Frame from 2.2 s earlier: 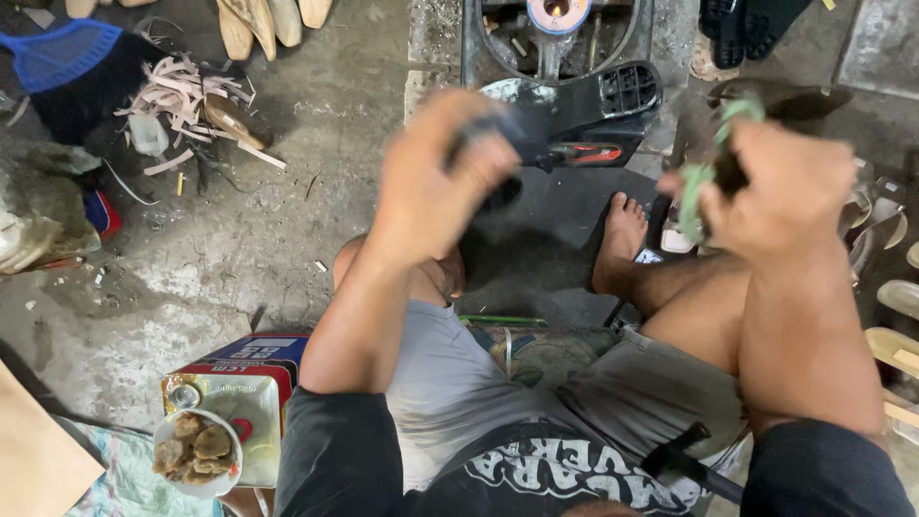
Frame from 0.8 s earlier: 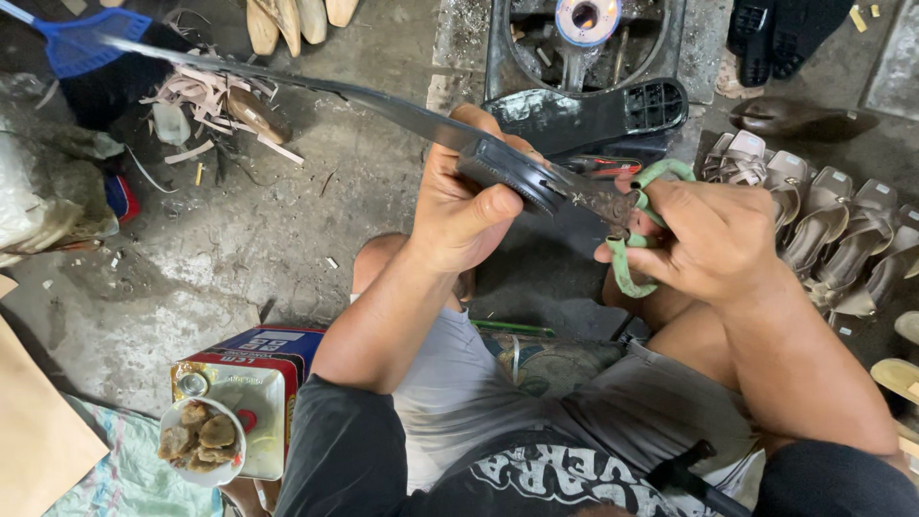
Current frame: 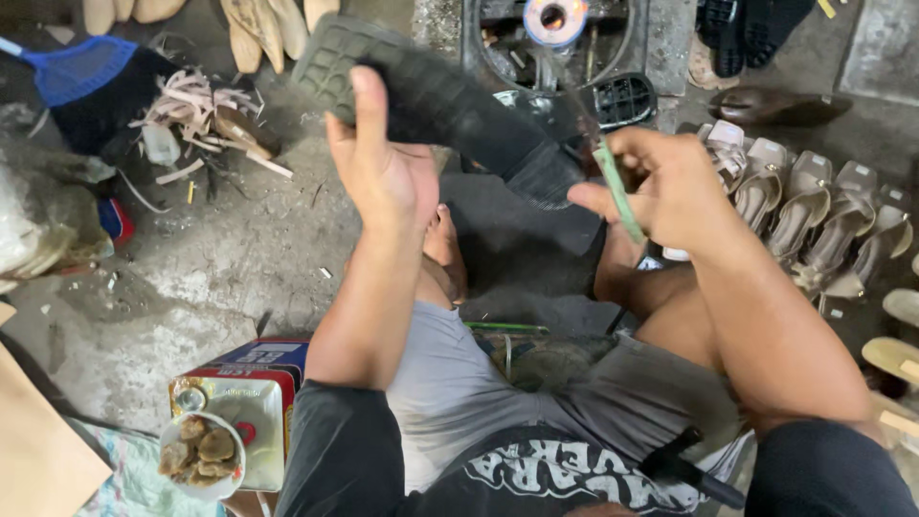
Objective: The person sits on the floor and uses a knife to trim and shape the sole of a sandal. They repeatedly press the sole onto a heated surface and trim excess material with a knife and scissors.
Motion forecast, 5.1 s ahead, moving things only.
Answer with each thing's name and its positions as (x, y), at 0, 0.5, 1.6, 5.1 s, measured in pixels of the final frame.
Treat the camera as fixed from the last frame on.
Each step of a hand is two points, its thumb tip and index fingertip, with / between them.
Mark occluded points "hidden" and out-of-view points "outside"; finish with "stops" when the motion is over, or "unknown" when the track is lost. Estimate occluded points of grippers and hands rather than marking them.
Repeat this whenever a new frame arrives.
green-handled scissors: (600, 151) (607, 169) (612, 199) (661, 158)
black rubber sole: (438, 108) (491, 152) (486, 202) (557, 124)
black rubber sole: (603, 103) (603, 103) (603, 103) (488, 62)
left hand: (371, 89)/(371, 71) (489, 150)/(481, 130) (514, 196)/(520, 168) (495, 76)/(470, 52)
right hand: (587, 193)/(601, 166) (585, 212)/(628, 167) (611, 231)/(633, 178) (860, 172)/(907, 136)

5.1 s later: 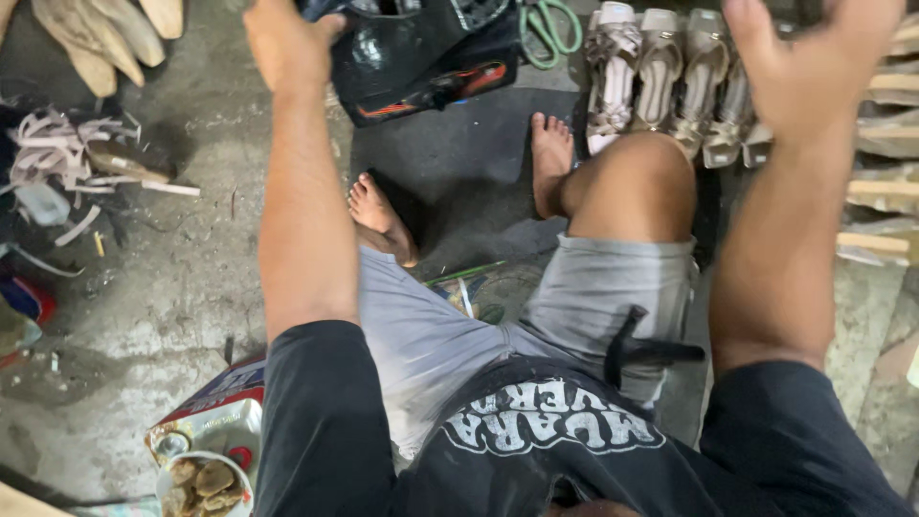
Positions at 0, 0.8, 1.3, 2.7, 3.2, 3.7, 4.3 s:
black rubber sole: (319, 9) (576, 224) (555, 260) (555, 260) (555, 260) (555, 260) (616, 226)
pale pink sandal: hidden hidden hidden hidden hidden (462, 169) (412, 322)
left hand: (339, 20)/outside (497, 212)/(493, 205) (523, 245)/(516, 226) (458, 234)/(435, 193) (457, 235)/(432, 198) (324, 249)/(263, 206) (395, 306)/(371, 262)

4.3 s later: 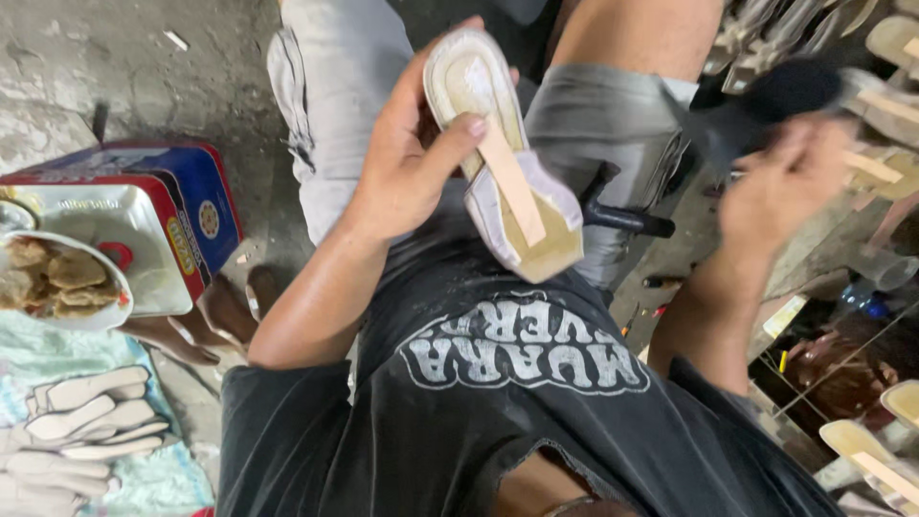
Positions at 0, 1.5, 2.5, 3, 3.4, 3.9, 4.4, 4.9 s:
black rubber sole: (761, 115) (559, 237) (532, 247) (606, 174) (591, 168) (616, 161) (584, 237) (598, 247)
pale pink sandal: (503, 158) (526, 157) (504, 145) (584, 127) (560, 135) (599, 123) (592, 212) (606, 223)
left hand: (485, 127)/(470, 38) (510, 230)/(527, 127) (532, 193)/(525, 124) (492, 240)/(495, 134) (556, 219)/(539, 103) (582, 205)/(560, 92) (576, 226)/(592, 201) (580, 241)/(593, 217)
right hand: (802, 115)/(788, 135) (583, 210)/(600, 162) (559, 243)/(579, 165) (710, 144)/(739, 132) (665, 113)/(702, 111) (702, 113)/(712, 99) (627, 238)/(639, 216) (624, 254)/(644, 230)

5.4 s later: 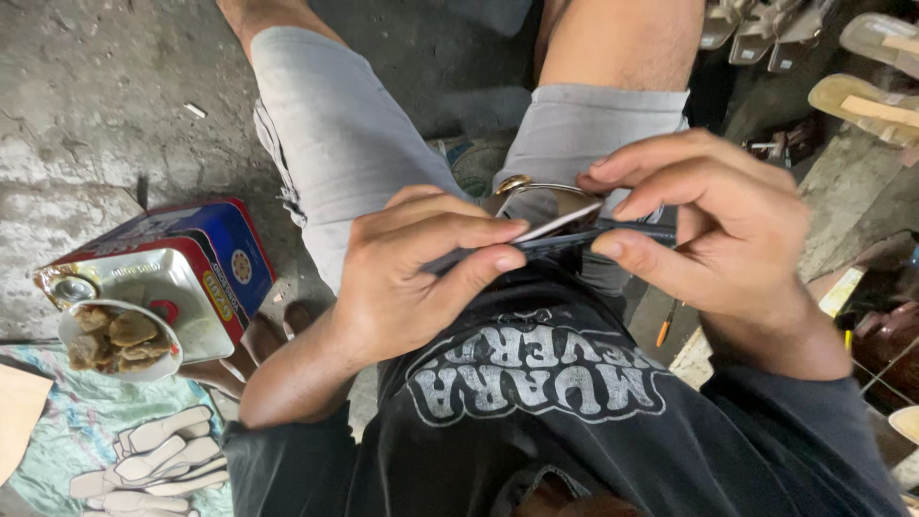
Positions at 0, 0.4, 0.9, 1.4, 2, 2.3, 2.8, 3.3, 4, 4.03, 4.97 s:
black rubber sole: (557, 243) (546, 250) (557, 244) (514, 196) (562, 102) (558, 101) (577, 121) (603, 118) (622, 118) (630, 119) (675, 235)
pale pink sandal: (553, 218) (541, 228) (551, 218) (520, 147) (541, 134) (546, 123) (567, 131) (598, 131) (616, 131) (623, 134) (686, 253)
left hand: (521, 264)/(517, 229) (502, 280)/(498, 246) (522, 273)/(508, 225) (452, 216)/(417, 180) (505, 137)/(467, 64) (595, 132)/(630, 90) (603, 146)/(627, 120) (612, 137)/(624, 118) (613, 145)/(615, 122) (617, 143)/(619, 120) (590, 372)/(579, 305)
right hand: (596, 243)/(614, 211) (603, 239)/(617, 222) (627, 279)/(656, 198) (573, 147)/(582, 123) (634, 145)/(665, 107) (642, 141)/(665, 104) (628, 149)/(656, 115) (653, 156)/(679, 116) (702, 172)/(710, 125) (706, 176)/(718, 129) (632, 394)/(618, 342)

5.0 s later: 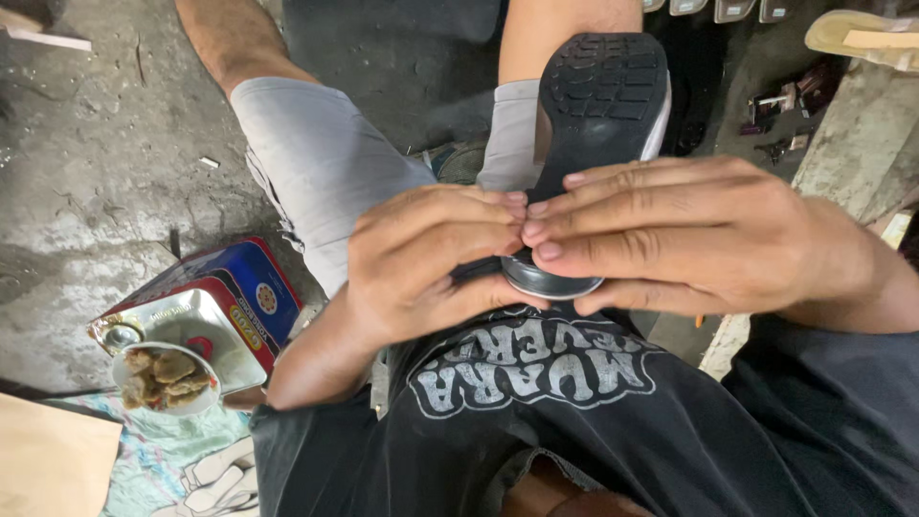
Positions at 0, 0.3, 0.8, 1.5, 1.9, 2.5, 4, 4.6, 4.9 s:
black rubber sole: (589, 151) (482, 165) (434, 118) (461, 122) (468, 108) (441, 127) hidden (433, 188) (454, 189)
pale pink sandal: (603, 165) (500, 184) (443, 139) (478, 162) (490, 167) (460, 144) (442, 54) (409, 190) (425, 188)
black-handled hammer: (593, 219) (593, 219) (593, 219) (593, 219) (593, 219) (593, 219) (593, 219) (578, 212) (655, 181)
left hand: (545, 303)/(516, 235) (476, 230)/(412, 198) (459, 162)/(390, 112) (482, 219)/(424, 141) (474, 195)/(437, 149) (422, 185)/(359, 133) (400, 153)/(373, 111) (424, 179)/(363, 82) (459, 239)/(392, 109)
right hand: (585, 314)/(552, 259) (532, 182)/(516, 123) (477, 124)/(463, 70) (476, 169)/(483, 137) (466, 193)/(489, 143) (553, 154)/(579, 104) (519, 165)/(508, 92) (569, 237)/(529, 193) (574, 202)/(571, 151)

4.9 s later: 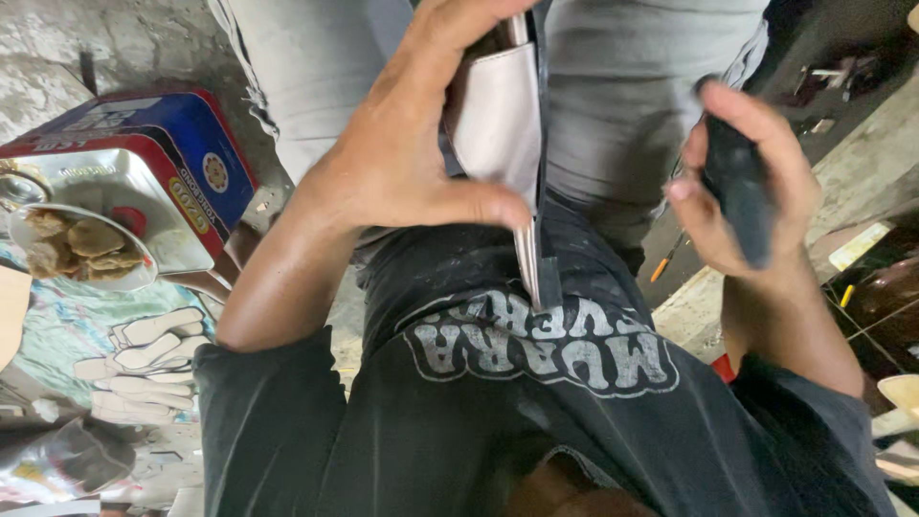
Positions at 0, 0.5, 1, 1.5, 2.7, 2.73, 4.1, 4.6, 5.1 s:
black rubber sole: (543, 151) (574, 172) (566, 175) (608, 163) (588, 132) (593, 133) (627, 137) (616, 183) (604, 220)
pale pink sandal: (503, 136) (532, 157) (530, 156) (565, 158) (552, 149) (555, 150) (580, 126) (588, 173) (576, 210)
black-handled hammer: (735, 172) (655, 245) (665, 222) (827, 156) (770, 216) (769, 221) (798, 227) (745, 234) (719, 279)
left hand: (521, 214)/outside (538, 230)/(555, 43) (530, 165)/(554, 48) (566, 161)/outside (583, 158)/(587, 96) (584, 160)/(588, 100) (604, 180)/(624, 101) (604, 226)/(635, 161) (583, 284)/(646, 186)
right hand: (654, 186)/(682, 120) (587, 255)/(586, 233) (584, 218)/(586, 198) (677, 157)/(678, 111) (640, 191)/(647, 168) (643, 190)/(651, 168) (684, 216)/(683, 183) (650, 238)/(650, 216) (634, 284)/(637, 267)

